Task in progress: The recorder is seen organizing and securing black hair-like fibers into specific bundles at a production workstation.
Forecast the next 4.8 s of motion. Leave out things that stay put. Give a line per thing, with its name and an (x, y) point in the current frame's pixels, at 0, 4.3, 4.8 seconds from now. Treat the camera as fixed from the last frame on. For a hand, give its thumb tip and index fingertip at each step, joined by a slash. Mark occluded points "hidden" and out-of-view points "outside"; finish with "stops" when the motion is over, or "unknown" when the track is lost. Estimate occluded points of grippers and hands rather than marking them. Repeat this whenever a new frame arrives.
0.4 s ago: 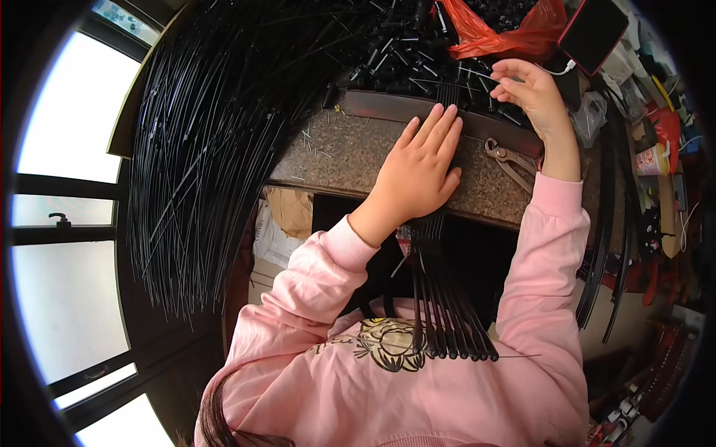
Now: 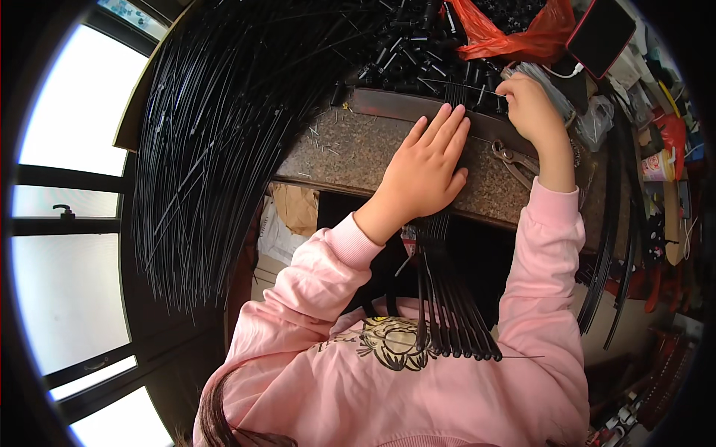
thin metal wire pin: (477, 88) (461, 83) (448, 85)
right hand: (518, 101)/(509, 94) (505, 87)/(501, 80) (487, 103)/(492, 97)

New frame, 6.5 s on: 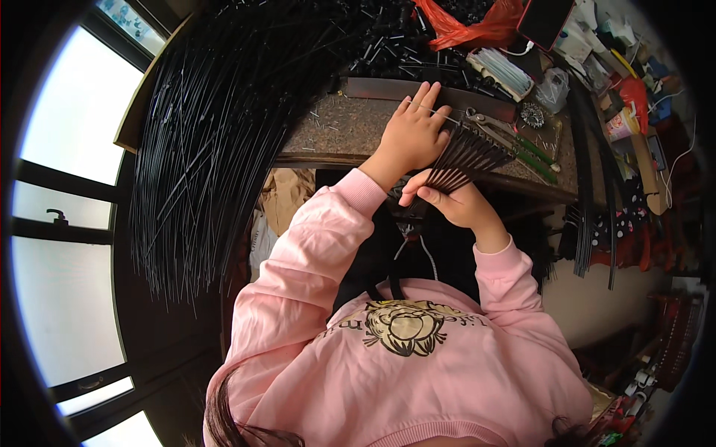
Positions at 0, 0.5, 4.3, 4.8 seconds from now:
bundle of long black ribs: (450, 173) (453, 157) (517, 178) (518, 192)
left hand: (453, 140)/(455, 114) (432, 129)/(454, 117) (521, 131)/(534, 134) (524, 99)/(561, 141)

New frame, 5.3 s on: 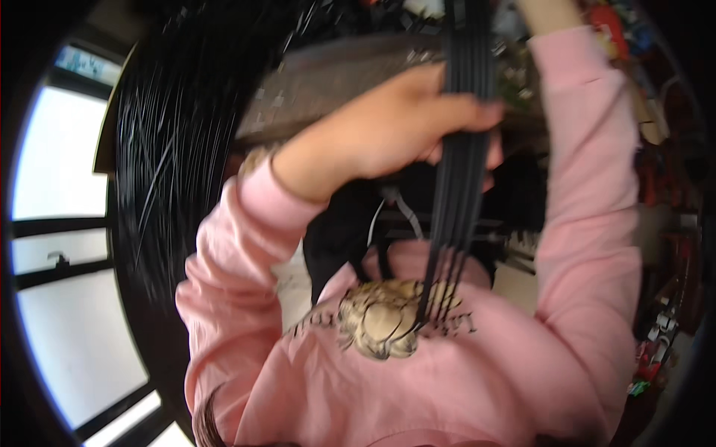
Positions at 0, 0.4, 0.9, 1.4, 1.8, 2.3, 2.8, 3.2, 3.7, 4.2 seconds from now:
bundle of long black ribs: (470, 89) (463, 65) (574, 107) (580, 130) (591, 160) (583, 188) (572, 149) (567, 146) (559, 151) (550, 148)
left hand: (499, 122)/(504, 124) (483, 140)/(487, 139) (587, 151)/(587, 152) (599, 170)/(599, 177) (590, 162)/(579, 164) (508, 29)/(507, 28) (509, 24)/(509, 25) (494, 11)/(494, 10) (534, 14)/(530, 7) (539, 125)/(560, 127)

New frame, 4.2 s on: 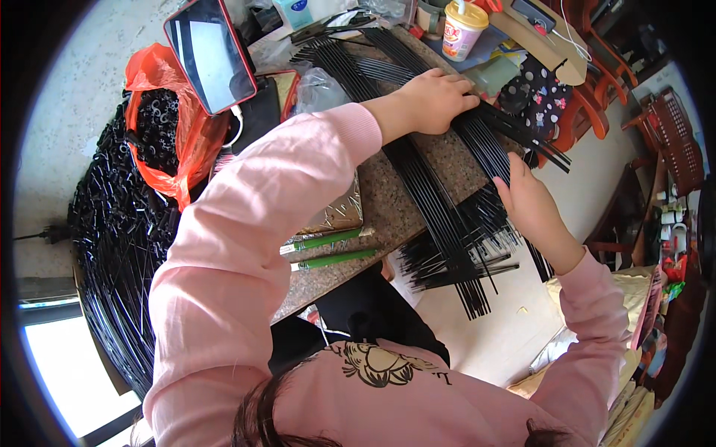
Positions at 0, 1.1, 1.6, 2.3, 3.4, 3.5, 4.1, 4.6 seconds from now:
bundle of long black ribs: (481, 140) (484, 135) (490, 143) (503, 156) (512, 167) stops
bundle of long black ribs: (503, 123) (503, 123) (503, 123) (503, 123) (513, 118) (515, 118) (615, 164) (540, 209)
left hand: (458, 121)/(481, 107) (423, 84)/(450, 75) (424, 74)/(448, 66) (416, 45)/(442, 39) (418, 21)/outside (417, 21)/outside (438, 79)/(456, 51) (422, 150)/(438, 112)
right hand: (508, 189)/(520, 164) (505, 184)/(518, 159) (510, 197)/(524, 155) (508, 205)/(518, 157) (538, 185)/(528, 162) (542, 188)/(530, 164) (619, 199)/(604, 161) (516, 227)/(502, 186)

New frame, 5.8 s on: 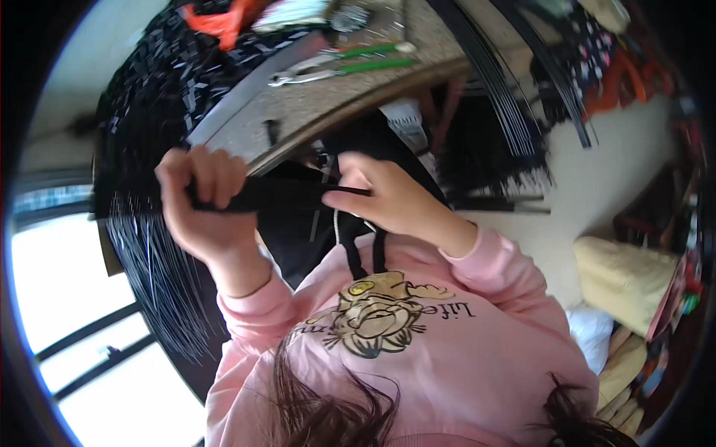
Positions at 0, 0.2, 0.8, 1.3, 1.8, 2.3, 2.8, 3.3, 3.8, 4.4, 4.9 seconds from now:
bundle of long black ribs: (252, 194) (221, 204) (210, 209) (247, 150) (245, 46) outside outside (217, 81) (233, 113) (204, 183) (303, 176)
small black plastic sleeve: (272, 131) (272, 131) (272, 131) (272, 131) (272, 131) (309, 121) hidden hidden hidden hidden hidden
left hand: (171, 167)/(199, 186) (191, 155)/(205, 174) (163, 144)/(179, 144) (212, 128)/(229, 117) (210, 161)/(235, 146) (332, 129)/(322, 127) (167, 106)/(175, 110) (109, 40)/(170, 4) (166, 40)/(168, 33) (179, 70)/(189, 55) (262, 65)/(272, 52)
right hand: (346, 209)/(356, 180) (357, 250)/(367, 271) (329, 239)/(356, 266) (347, 232)/(384, 273) (352, 200)/(405, 280) (431, 100)/(473, 203) (393, 32)/(440, 103) (335, 145)/(367, 177) (363, 214)/(391, 232) (359, 208)/(379, 214) (360, 187)/(358, 189)

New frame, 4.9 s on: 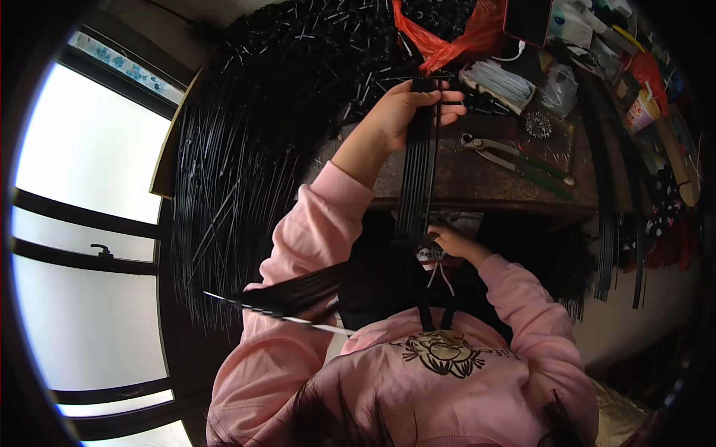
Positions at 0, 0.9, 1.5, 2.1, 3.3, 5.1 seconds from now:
bundle of long black ribs: (412, 218) (458, 217) (443, 238) (445, 257) (457, 273) (463, 276)
left hand: (442, 98)/(454, 92) (447, 166)/(438, 131) (475, 193)/(455, 141) (477, 202)/(461, 156) (485, 208)/(471, 168) unknown

